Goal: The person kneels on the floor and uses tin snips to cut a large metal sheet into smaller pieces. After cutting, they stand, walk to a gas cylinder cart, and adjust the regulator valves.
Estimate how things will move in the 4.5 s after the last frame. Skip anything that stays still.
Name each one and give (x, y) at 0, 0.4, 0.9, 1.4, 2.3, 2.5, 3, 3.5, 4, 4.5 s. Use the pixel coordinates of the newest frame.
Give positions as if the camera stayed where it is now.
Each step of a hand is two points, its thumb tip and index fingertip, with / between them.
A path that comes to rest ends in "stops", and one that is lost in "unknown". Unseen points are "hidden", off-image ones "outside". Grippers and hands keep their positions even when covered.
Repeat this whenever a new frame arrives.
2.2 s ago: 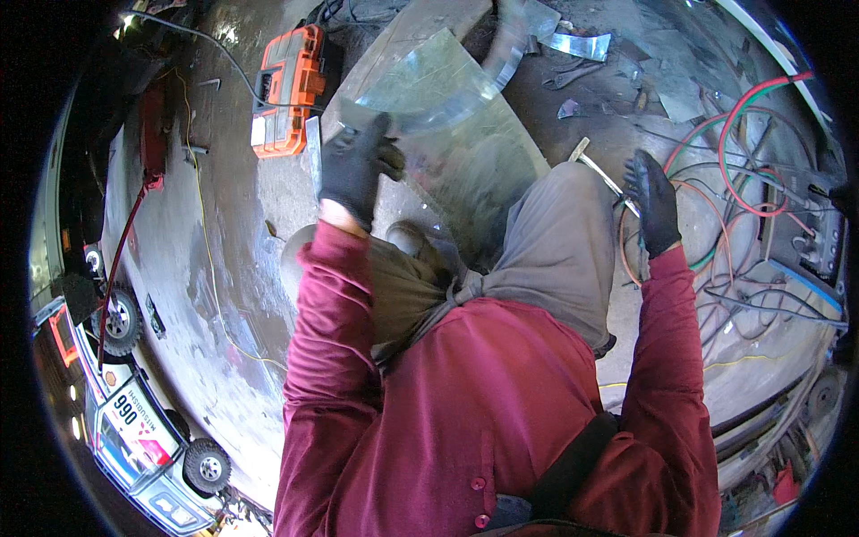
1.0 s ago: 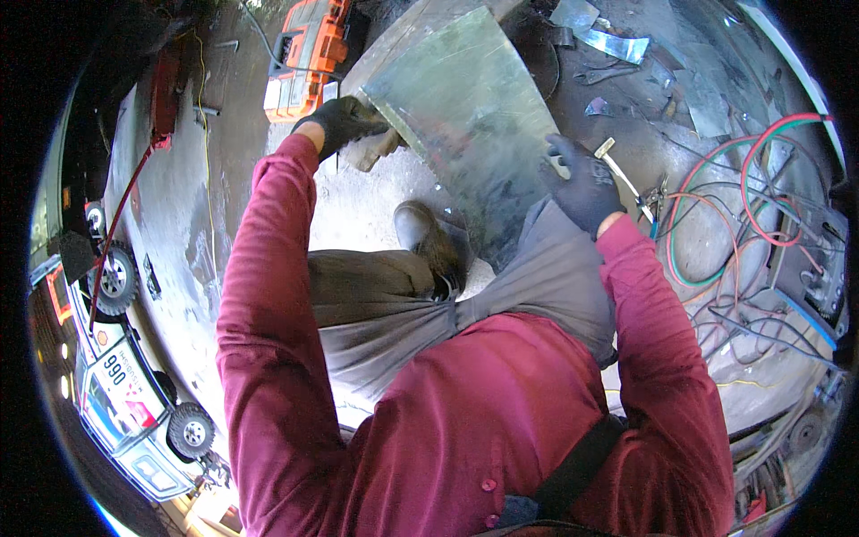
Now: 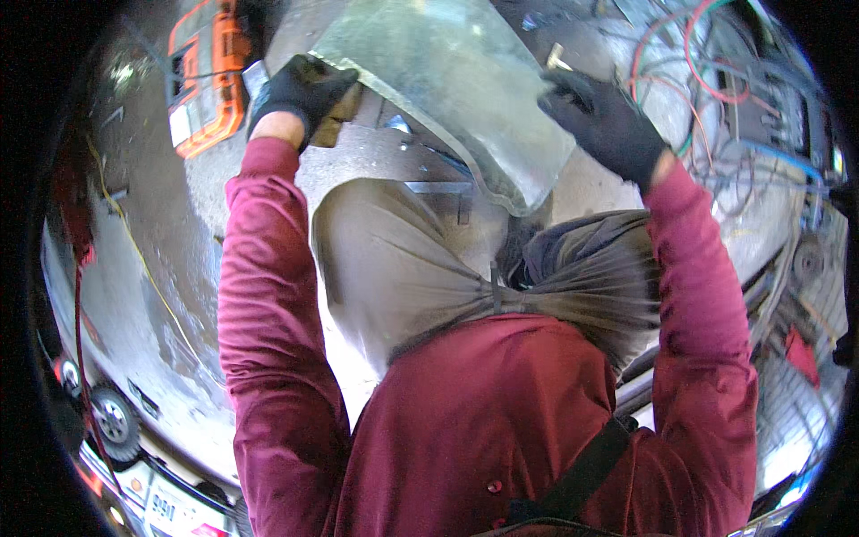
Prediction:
large galvanized metal sheet: (456, 87) (462, 84) (463, 85) (515, 68) (590, 63) (582, 61) (558, 56) (559, 54) (562, 57) (555, 55)
left hand: (355, 78)/(318, 74) (352, 79)/(305, 69) (340, 82)/(294, 76) (339, 70)/(302, 79) (328, 69)/(298, 80) (330, 67)/(301, 82) (344, 67)/(314, 83) (339, 70)/(307, 81) stops
right hand: (547, 106)/(550, 85) (547, 147)/(561, 145) (557, 160)/(545, 165) (648, 140)/(638, 131) (744, 177)/(748, 149) (740, 177)/(743, 149) (731, 171)/(737, 146) (723, 171)/(730, 150) (718, 167)/(723, 143) (715, 165)/(719, 141)

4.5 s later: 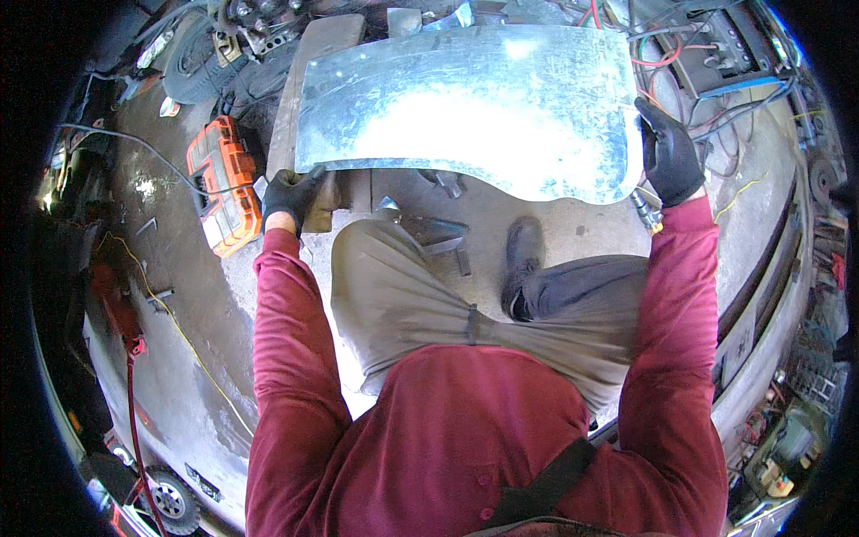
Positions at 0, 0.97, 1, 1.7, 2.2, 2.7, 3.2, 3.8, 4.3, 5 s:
large galvanized metal sheet: (472, 105) (467, 115) (465, 115) (461, 109) (426, 112) (334, 111) (344, 105) (339, 101) (325, 61) (325, 61)
left hand: (323, 170)/(304, 185) (327, 174)/(307, 189) (327, 174)/(307, 188) (327, 170)/(306, 183) (279, 182)/(278, 194) (320, 179)/(277, 163) (319, 187)/(292, 165) (318, 185)/(283, 163) (486, 326)/(442, 245) unknown
right hand: (641, 126)/(633, 102) (650, 128)/(636, 105) (650, 128)/(636, 105) (641, 125)/(630, 105) (555, 119)/(563, 140) (443, 72)/(441, 82) (438, 149)/(443, 145) (521, 248)/(518, 240) (749, 359)/(740, 347) unknown

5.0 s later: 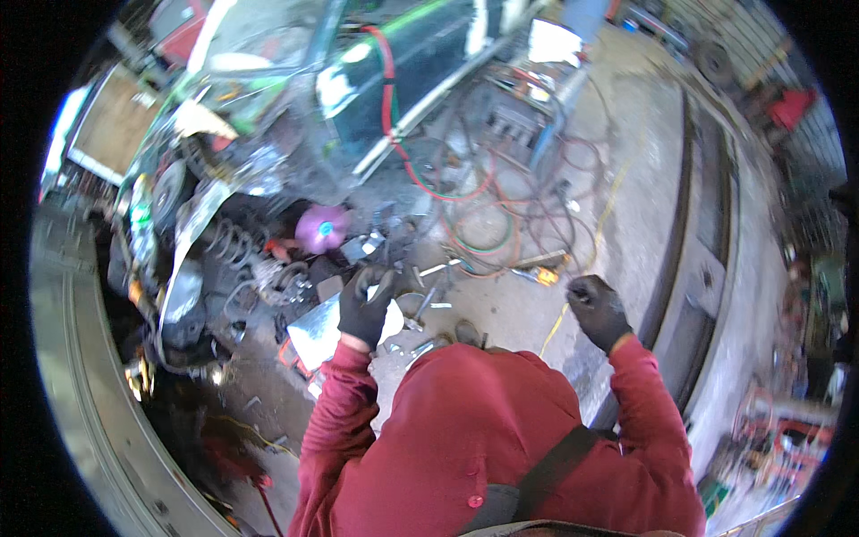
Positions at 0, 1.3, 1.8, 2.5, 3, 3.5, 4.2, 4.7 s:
amber-framed eyeglasses: hidden (249, 319) (284, 304) (312, 269) (179, 140) (224, 94) (234, 89) (234, 89)
left hand: (390, 279)/(388, 282) (222, 411)/(196, 398) (318, 348)/(317, 351) (358, 321)/(358, 329) (195, 209)/(198, 210) (232, 145)/(232, 136) (212, 130)/(219, 131) (173, 136)/(168, 127)
right hand: (572, 297)/(573, 289) (404, 216)/(381, 195) (470, 271)/(471, 259) (550, 251)/(554, 250) (535, 238)/(540, 242) (539, 270)/(546, 270) (538, 279)/(545, 284) (538, 287)/(544, 294)

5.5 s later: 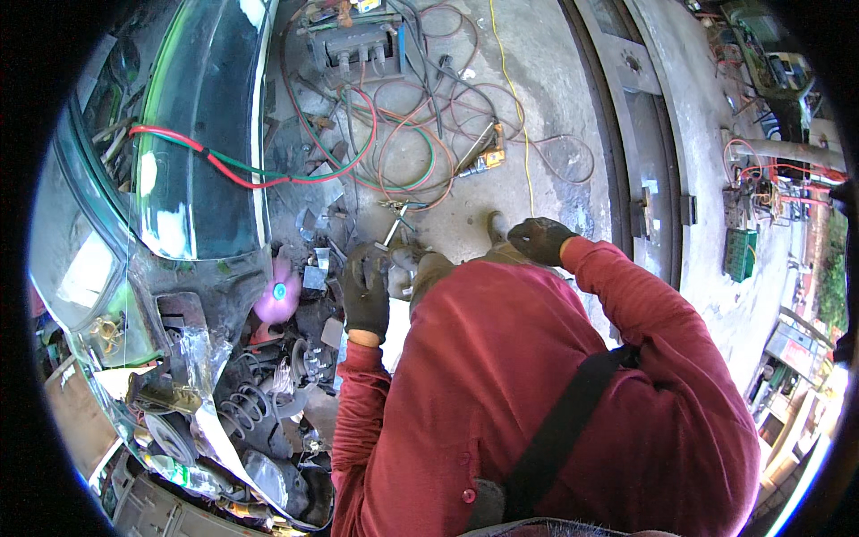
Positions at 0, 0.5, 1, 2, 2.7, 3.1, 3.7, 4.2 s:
black work glove with red cuff: hidden hidden hidden (483, 423) (510, 410) (511, 390) (487, 380) (488, 408)
left hand: (381, 266)/(372, 249) (470, 209)/(470, 198) (546, 225)/(538, 200) (471, 425)/(460, 412) (498, 383)/(465, 417) (501, 380)/(475, 385) (527, 381)/(520, 377) (509, 408)/(512, 397)
right hand: (513, 242)/(512, 239) (538, 271)/(520, 255) (583, 284)/(577, 277) (486, 404)/(478, 398) (510, 409)/(506, 401) (478, 390)/(488, 378) (439, 381)/(452, 370) (461, 405)/(467, 396)

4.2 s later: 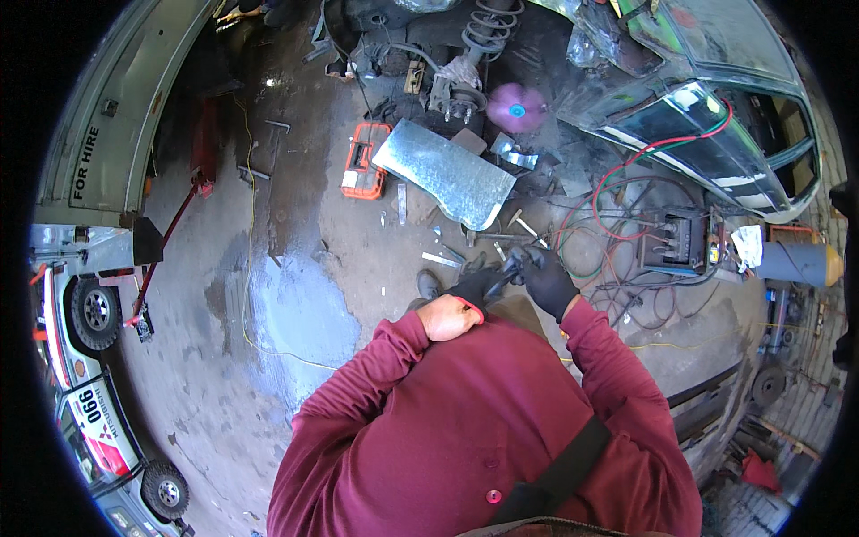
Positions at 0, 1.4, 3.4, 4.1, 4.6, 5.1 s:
black work glove with red cuff: (481, 285) (490, 259) (580, 313) (572, 322) (571, 349) (569, 363)
left hand: (478, 311)/(479, 316) (477, 260)/(493, 266) unknown
right hand: (516, 253)/(509, 263) (507, 240)/(493, 227) (587, 315)/(592, 311) (579, 308)/(583, 304) (577, 341)/(579, 338) (582, 351)/(583, 350)

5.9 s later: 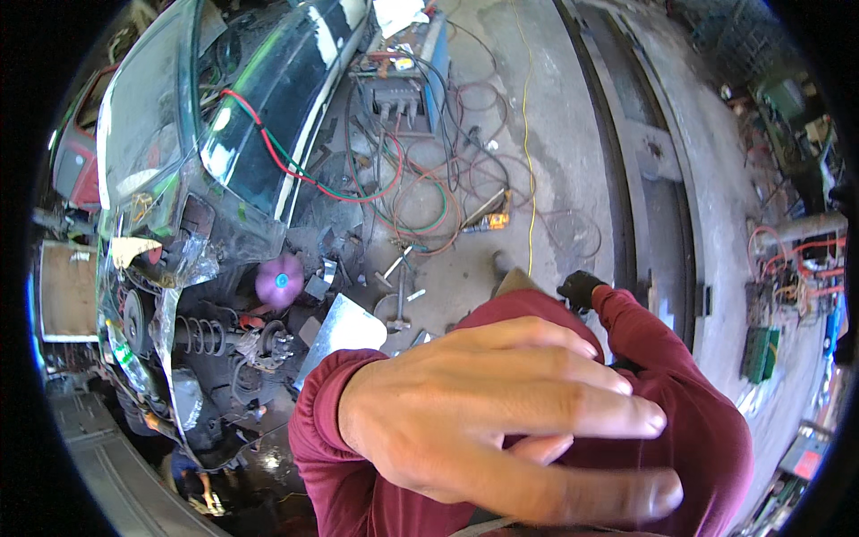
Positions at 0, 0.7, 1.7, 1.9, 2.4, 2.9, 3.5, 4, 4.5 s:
black work glove with red cuff: (569, 298) (630, 301) (660, 186) (651, 148) (588, 33) (584, 25) outside outside outside
left hand: (590, 457)/(641, 475) (502, 186)/(500, 191) (547, 92)/(543, 95) (516, 79)/(511, 86) (499, 47)/(499, 52) (461, 15)/(459, 21) outside outside outside
right hand: (566, 302)/(565, 294) (628, 295)/(632, 287) (663, 184)/(666, 186) (650, 143)/(653, 144) (586, 24)/(586, 28) (577, 19)/(582, 24) outside outside outside

